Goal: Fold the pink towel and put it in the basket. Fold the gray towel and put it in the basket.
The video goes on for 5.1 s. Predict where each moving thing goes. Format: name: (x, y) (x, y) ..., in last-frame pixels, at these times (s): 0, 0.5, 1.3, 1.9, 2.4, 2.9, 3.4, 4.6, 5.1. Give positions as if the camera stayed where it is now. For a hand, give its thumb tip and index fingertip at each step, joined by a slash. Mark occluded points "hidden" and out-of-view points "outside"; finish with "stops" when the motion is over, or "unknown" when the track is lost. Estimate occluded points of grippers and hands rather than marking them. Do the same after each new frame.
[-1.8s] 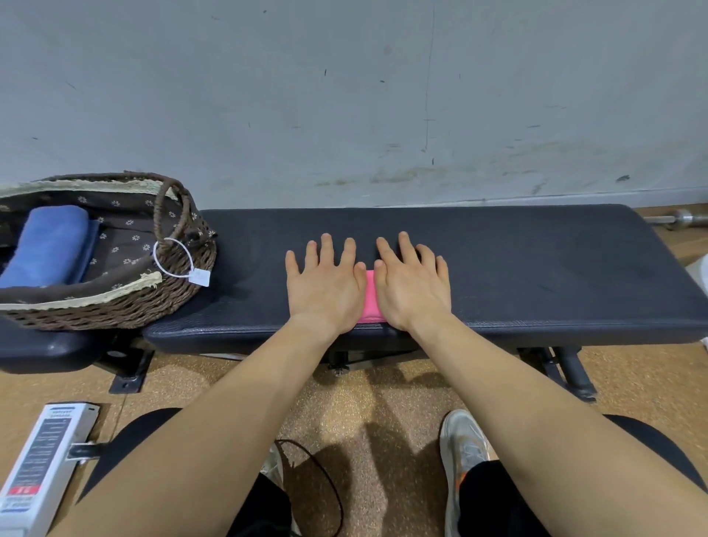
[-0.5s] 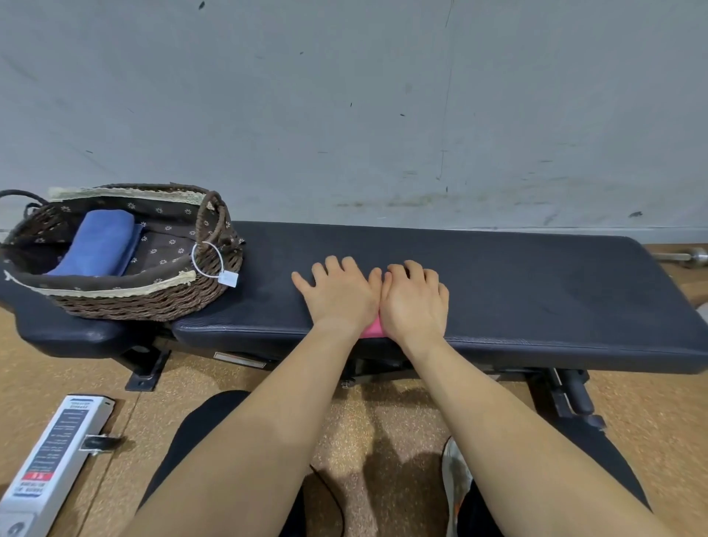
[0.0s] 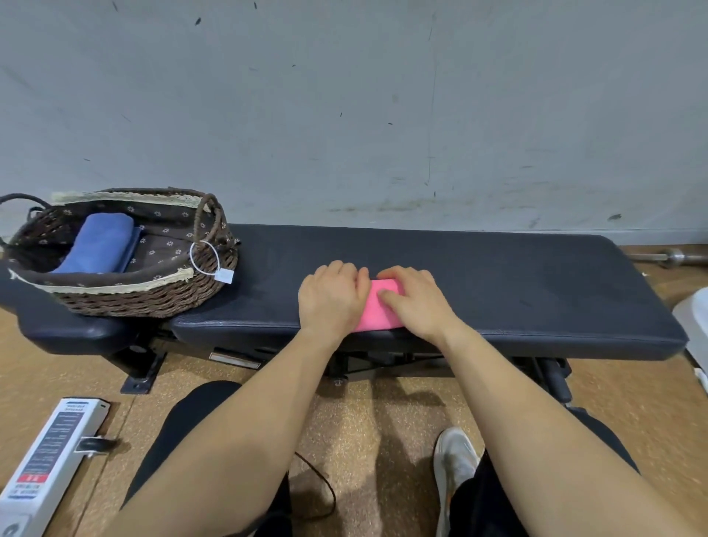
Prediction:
pink towel: (376, 306) (312, 311) (133, 225) (147, 253) (144, 258) (146, 247) (146, 247) (146, 247) hidden
left hand: (362, 272)/(351, 296) (313, 293)/(297, 298) (122, 237)/(114, 227) (107, 251)/(109, 237) (132, 270)/(118, 241) (100, 235)/(100, 224) (225, 222)/(224, 205) (396, 168)/(392, 170) outside
right hand: (383, 294)/(379, 277) (332, 286)/(338, 262) (145, 185)/(121, 175) (153, 219)/(143, 215) (129, 262)/(151, 249) (156, 207)/(152, 191) (320, 215)/(314, 181) (484, 169)/(488, 172) outside

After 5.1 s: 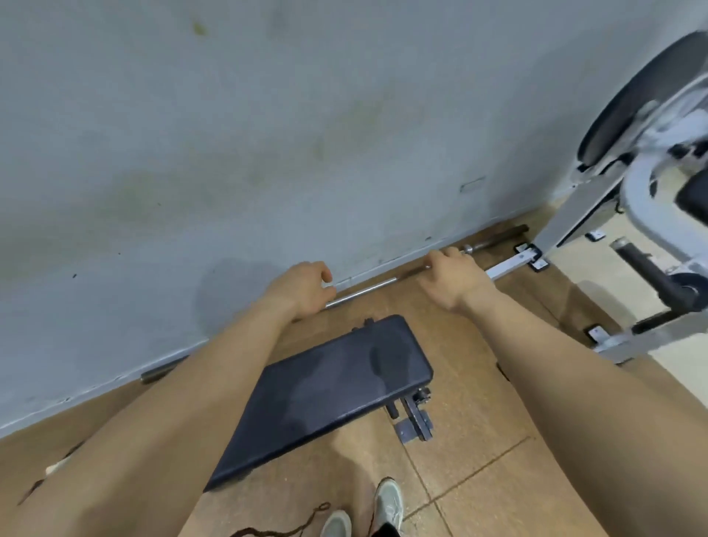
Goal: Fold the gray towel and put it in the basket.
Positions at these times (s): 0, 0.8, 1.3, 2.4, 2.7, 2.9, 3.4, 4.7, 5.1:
left hand: (333, 288)/(327, 279) outside outside outside outside outside outside unknown
right hand: (420, 275)/(426, 264) outside outside outside outside outside outside unknown

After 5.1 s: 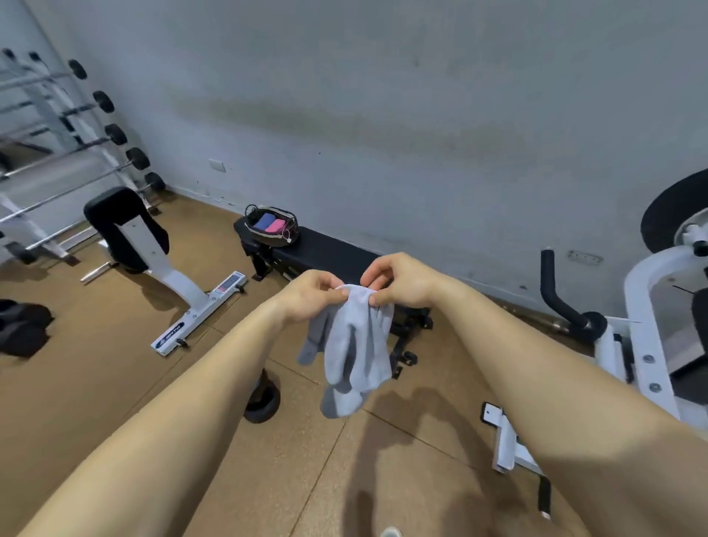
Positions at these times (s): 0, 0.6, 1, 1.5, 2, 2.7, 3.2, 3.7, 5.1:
gray towel: (352, 347) (316, 261) (301, 206) (316, 170) (321, 151) (298, 191) (333, 244) (343, 268) (340, 262)
left hand: (349, 291)/(346, 297) (309, 216)/(307, 211) (300, 173)/(300, 177) (313, 134)/(309, 134) (307, 125)/(304, 125) (295, 168)/(287, 170) (327, 220)/(324, 224) (337, 234)/(338, 235) (317, 237)/(321, 235)
right hand: (371, 302)/(364, 287) (332, 225)/(324, 230) (300, 171)/(302, 171) (325, 154)/(325, 158) (330, 145)/(333, 143) (314, 175)/(321, 176) (357, 230)/(364, 234) (376, 248)/(382, 247) (326, 260)/(333, 253)

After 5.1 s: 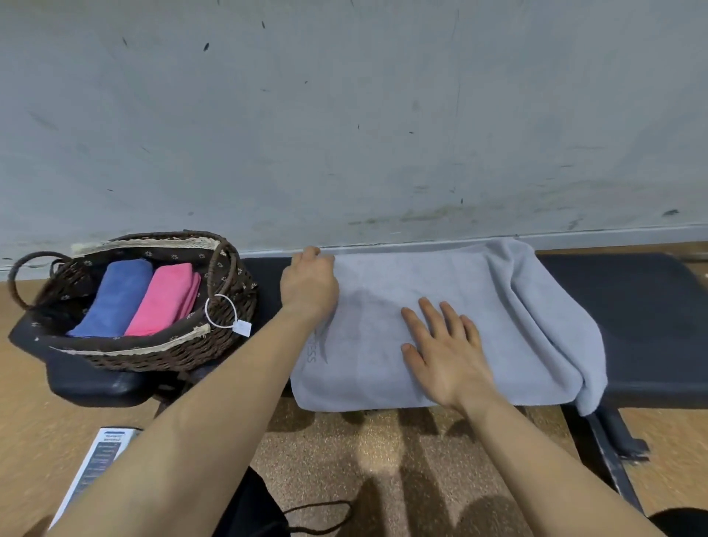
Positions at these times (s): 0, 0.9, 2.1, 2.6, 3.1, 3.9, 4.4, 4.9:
gray towel: (442, 327) (473, 321) (527, 334) (510, 336) (510, 336) (481, 336) (482, 336) (505, 328)
left hand: (321, 276)/(327, 265) (583, 301)/(625, 280) (638, 247)/(650, 249) (510, 291)/(515, 273) (307, 355)/(302, 340) (300, 376)/(293, 363) (303, 341)/(306, 336) (312, 267)/(311, 261)
right hand: (405, 343)/(407, 306) (590, 303)/(601, 305) outside (623, 307)/(633, 297) (407, 349)/(404, 327) (321, 386)/(320, 364) (328, 380)/(331, 376) (384, 345)/(392, 350)

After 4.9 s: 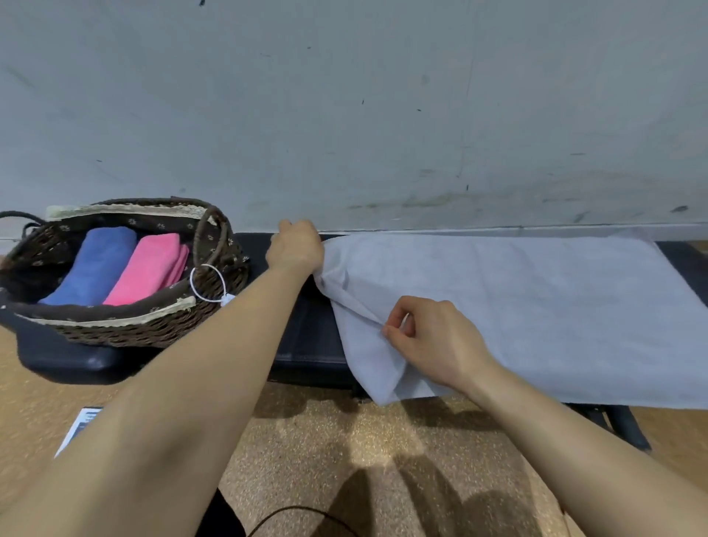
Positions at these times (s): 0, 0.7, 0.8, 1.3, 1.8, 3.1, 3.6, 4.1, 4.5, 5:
gray towel: (514, 313) (537, 317) (531, 308) (575, 328) (561, 329) (608, 378) (576, 376) (455, 355) (445, 310) (445, 245)
left hand: (310, 243)/(309, 238) (456, 202)/(470, 194) (506, 194)/(513, 193) (670, 198)/(662, 201) (654, 237)/(648, 231) (625, 316)/(633, 309) (455, 355)/(447, 344) (332, 297)/(334, 293) (337, 191)/(326, 193) (354, 186)/(346, 188)
right hand: (386, 324)/(394, 330) (622, 310)/(632, 322) (667, 319)/(678, 332) outside outside (632, 308)/(634, 322) (632, 299)/(637, 309) (669, 269)/(667, 287) (625, 194)/(624, 212) (585, 189)/(586, 194)

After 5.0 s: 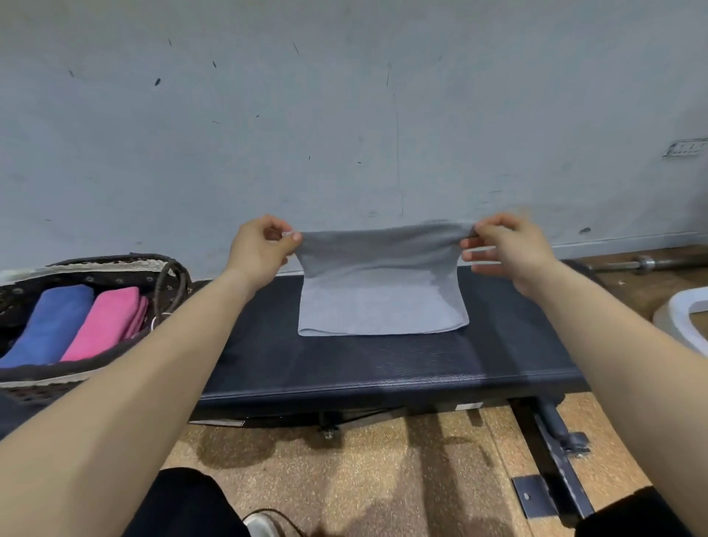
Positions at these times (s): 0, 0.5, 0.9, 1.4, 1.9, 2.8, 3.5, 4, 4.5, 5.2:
gray towel: (382, 278) (385, 293) (389, 346) (379, 310) (384, 352) (380, 354) (380, 354) (380, 354) (374, 347) (351, 341)
left hand: (298, 235)/(292, 237) (290, 248)/(288, 255) (270, 215)/(265, 227) (283, 220)/(281, 226) (291, 359)/(291, 361) (344, 339)/(344, 329) (326, 318)/(321, 302) (314, 307)/(305, 291) (313, 330)/(304, 330) (306, 283)/(304, 283)
right hand: (477, 227)/(477, 230) (492, 247)/(491, 260) (509, 212)/(509, 226) (471, 215)/(475, 221) (471, 344)/(477, 329) (430, 340)/(424, 339) (409, 343)/(418, 305) (382, 355)/(373, 320) (391, 379)/(379, 343) (341, 365)/(338, 340)

